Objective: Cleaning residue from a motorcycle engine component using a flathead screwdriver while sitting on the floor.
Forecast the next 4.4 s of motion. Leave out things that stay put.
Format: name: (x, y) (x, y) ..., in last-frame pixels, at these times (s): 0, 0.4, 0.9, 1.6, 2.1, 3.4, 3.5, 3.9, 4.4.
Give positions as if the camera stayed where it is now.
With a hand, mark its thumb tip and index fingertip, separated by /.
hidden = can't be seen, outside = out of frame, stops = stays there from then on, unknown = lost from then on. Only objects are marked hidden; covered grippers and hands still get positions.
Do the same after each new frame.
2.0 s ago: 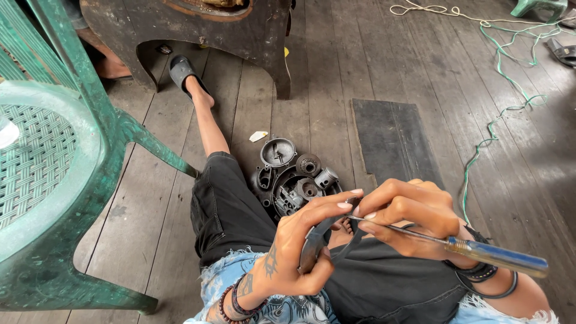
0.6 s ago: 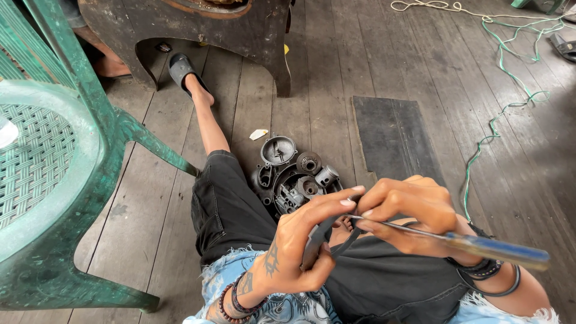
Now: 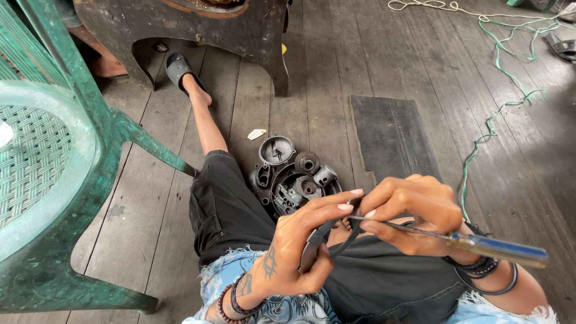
blue-handled flathead screwdriver: (448, 238) (438, 243) (428, 251) (433, 250) (430, 250) (392, 229) (388, 227) (373, 226) (378, 231)
dark metal clutch plate ring: (328, 234) (328, 234) (325, 237) (326, 235) (322, 238) (324, 211) (321, 210) stops
left hand: (319, 253)/(345, 209) (319, 252)/(346, 208) (317, 254)/(344, 210) (317, 255)/(342, 209) (317, 253)/(341, 209) (313, 229)/(338, 182) (310, 226)/(335, 180) (304, 227)/(329, 184) (309, 231)/(334, 186)
right hand: (365, 225)/(376, 222) (356, 227)/(366, 224) (356, 230)/(368, 222) (362, 233)/(369, 225) (357, 231)/(358, 220) (350, 212)/(345, 203) (343, 209)/(343, 202) (330, 209)/(340, 210) (340, 209)/(351, 211)

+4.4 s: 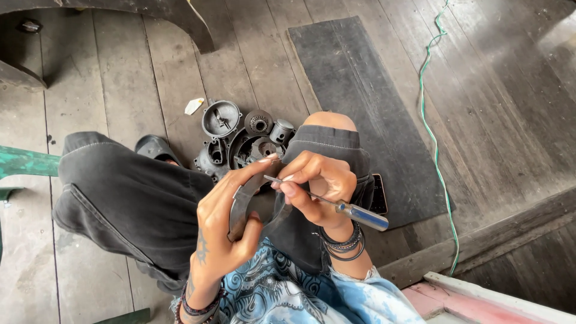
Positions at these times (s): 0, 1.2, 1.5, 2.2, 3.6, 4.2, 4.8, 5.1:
blue-handled flathead screwdriver: (328, 202) (342, 201) (344, 199) (345, 220) (380, 245) (417, 144) (356, 52) (324, 40)
dark metal clutch plate ring: (257, 200) (263, 203) (265, 203) (267, 218) (287, 232) (306, 158) (268, 67) (257, 64)
left hand: (253, 221)/(268, 164) (264, 215)/(269, 172) (266, 217)/(273, 171) (266, 235)/(276, 183) (278, 250)/(300, 199) (298, 148)/(320, 102) (259, 63)/(275, 21) (253, 56)/(263, 27)
right hand: (283, 186)/(296, 187) (298, 186)/(314, 183) (305, 182)/(321, 179) (306, 198)/(314, 193) (331, 218)/(338, 217) (341, 136)/(343, 128) (310, 56)/(301, 43) (285, 56)/(281, 45)

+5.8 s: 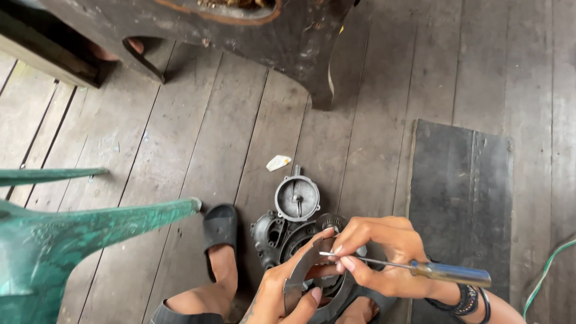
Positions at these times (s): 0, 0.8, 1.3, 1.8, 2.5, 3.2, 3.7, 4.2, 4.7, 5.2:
blue-handled flathead screwdriver: (405, 266) outside outside outside outside outside outside outside outside outside
dark metal clutch plate ring: (317, 279) outside outside outside outside outside outside outside outside outside
left hand: (317, 290)/(328, 235) outside/(308, 315) outside outside outside outside outside outside outside outside
right hand: (347, 264)/(348, 258) outside outside outside outside outside outside outside outside outside

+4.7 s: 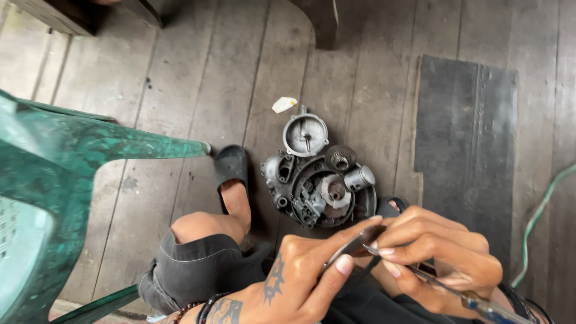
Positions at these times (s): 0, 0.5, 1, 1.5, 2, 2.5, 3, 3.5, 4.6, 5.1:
blue-handled flathead screwdriver: (455, 293) (447, 286) (455, 296) (454, 298) (459, 306) (456, 317) (443, 320) (437, 318) (439, 321) (453, 323)
dark metal clutch plate ring: (353, 258) (354, 268) (355, 267) (350, 264) (349, 273) (349, 278) (350, 280) (344, 275) (348, 279) (351, 280)
left hand: (345, 261)/(371, 220) (348, 268)/(379, 229) (350, 268)/(378, 228) (344, 266)/(375, 225) (342, 274)/(370, 231) (340, 275)/(369, 235) (340, 276)/(370, 237) (338, 270)/(368, 231) (341, 275)/(371, 237) (342, 279)/(373, 240)
right hand: (392, 272)/(394, 266) (390, 265)/(399, 268) (390, 264)/(395, 265) (386, 271)/(399, 272) (383, 270)/(392, 273) (381, 274)/(385, 276) (379, 277)/(383, 278) (373, 276)/(379, 275) (377, 279)/(382, 281) (382, 278)/(389, 283)

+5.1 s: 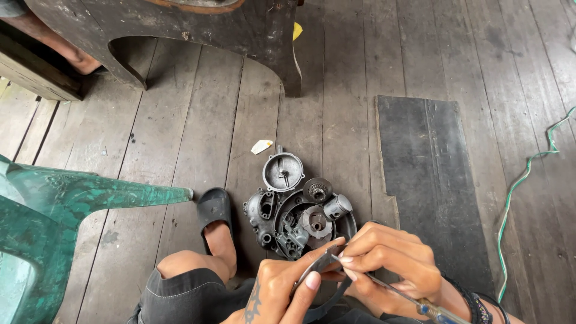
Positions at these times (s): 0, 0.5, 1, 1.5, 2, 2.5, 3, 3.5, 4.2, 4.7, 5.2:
right hand: (348, 273)/(354, 276) (342, 282)/(349, 282) (353, 280)/(356, 275) (350, 284)/(361, 284) (355, 279)/(363, 278) (349, 278)/(360, 277) (351, 279)/(360, 277) stops

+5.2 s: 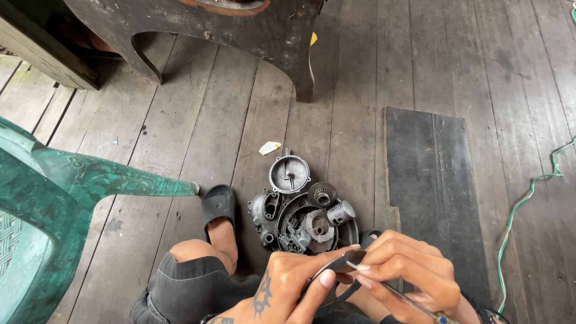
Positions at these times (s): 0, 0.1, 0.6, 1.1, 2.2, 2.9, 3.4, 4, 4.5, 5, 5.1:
blue-handled flathead screwdriver: (421, 309) (419, 310) (424, 310) (417, 313) (414, 312) (421, 307) outside outside outside outside outside
dark metal clutch plate ring: (336, 279) (335, 279) (336, 280) (334, 279) (332, 279) (330, 276) (344, 318) outside outside outside outside
left hand: (330, 275)/(353, 251) (329, 274)/(352, 251) (329, 276)/(354, 253) (328, 277)/(351, 255) (328, 273)/(352, 252) (325, 261)/(349, 244) (307, 267)/(367, 265) outside outside outside outside
right hand: (360, 282)/(365, 280) (360, 286)/(361, 282) (363, 285)/(367, 282) (360, 288)/(364, 286) (360, 286)/(361, 285) (352, 274)/(356, 267) (463, 299)/(484, 283) outside outside outside outside

